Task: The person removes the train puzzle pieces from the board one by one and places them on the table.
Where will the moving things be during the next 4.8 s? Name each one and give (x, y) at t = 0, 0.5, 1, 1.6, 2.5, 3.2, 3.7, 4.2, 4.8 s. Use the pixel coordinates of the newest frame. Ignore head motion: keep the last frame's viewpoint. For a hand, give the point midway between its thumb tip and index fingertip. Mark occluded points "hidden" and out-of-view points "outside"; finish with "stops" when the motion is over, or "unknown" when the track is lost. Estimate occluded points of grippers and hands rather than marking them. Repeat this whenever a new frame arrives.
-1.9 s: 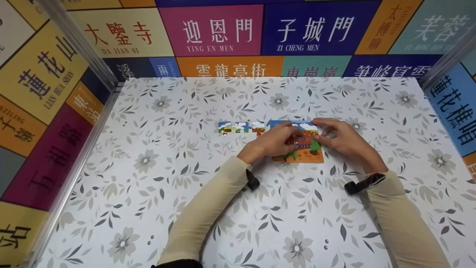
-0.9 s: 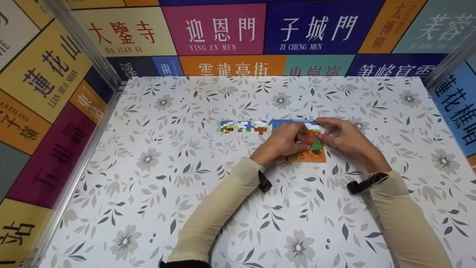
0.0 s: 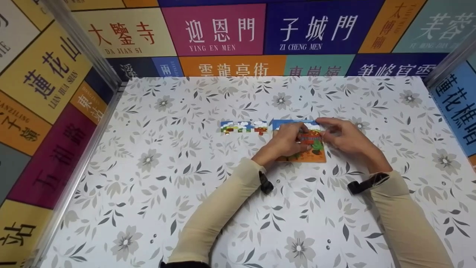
red and green train carriage puzzle piece: (313, 140) (313, 140) (313, 140) (313, 140) (313, 140) (312, 139) (311, 138) (305, 130) (290, 128)
left hand: (315, 137) (313, 137) (313, 136) (313, 136) (313, 136) (314, 138) (314, 138) (311, 126) (295, 125)

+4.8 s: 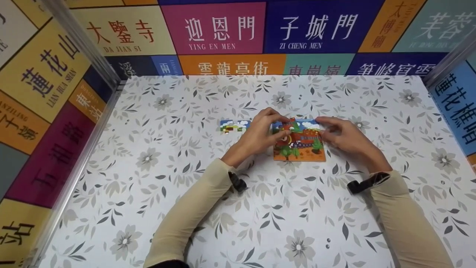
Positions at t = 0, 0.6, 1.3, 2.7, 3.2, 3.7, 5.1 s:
red and green train carriage puzzle piece: (290, 127) (269, 131) (263, 138) (258, 136) stops
left hand: (295, 124) (273, 128) (266, 137) (268, 138) (287, 140) (295, 135) (298, 135)

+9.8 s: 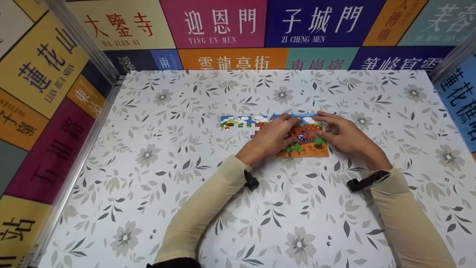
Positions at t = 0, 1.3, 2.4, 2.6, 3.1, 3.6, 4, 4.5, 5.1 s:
red train body and wheel puzzle piece: (297, 132) (273, 125) (243, 135) (243, 136) (245, 137) (245, 137) (245, 137) (242, 135) (242, 135)
left hand: (305, 126) (279, 126) (247, 133) (248, 134) (249, 135) (249, 135) (249, 134) (254, 134) (276, 131)

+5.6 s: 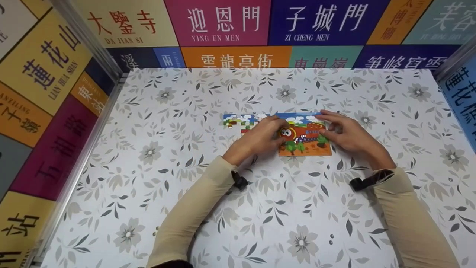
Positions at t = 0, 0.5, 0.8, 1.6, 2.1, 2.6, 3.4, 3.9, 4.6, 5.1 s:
train face puzzle piece: (286, 132) (286, 132) (286, 132) (286, 132) (286, 132) (286, 132) (286, 127) (276, 125) (262, 125) (249, 127)
left hand: (293, 131) (295, 130) (296, 130) (294, 129) (295, 130) (296, 130) (295, 126) (282, 124) (268, 124) (255, 126)

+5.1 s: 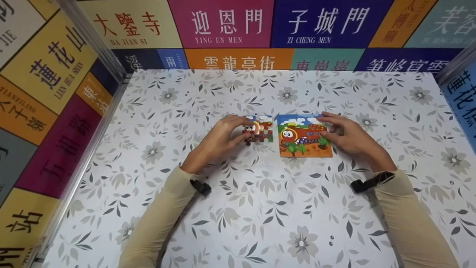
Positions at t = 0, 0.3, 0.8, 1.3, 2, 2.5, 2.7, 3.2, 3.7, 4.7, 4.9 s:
train face puzzle piece: (251, 128) (243, 128) (233, 133) (232, 136) stops
left hand: (257, 127) (249, 128) (239, 132) (236, 136) (235, 136) (245, 132) (254, 132) (287, 132) (306, 141) (320, 142) (319, 141)

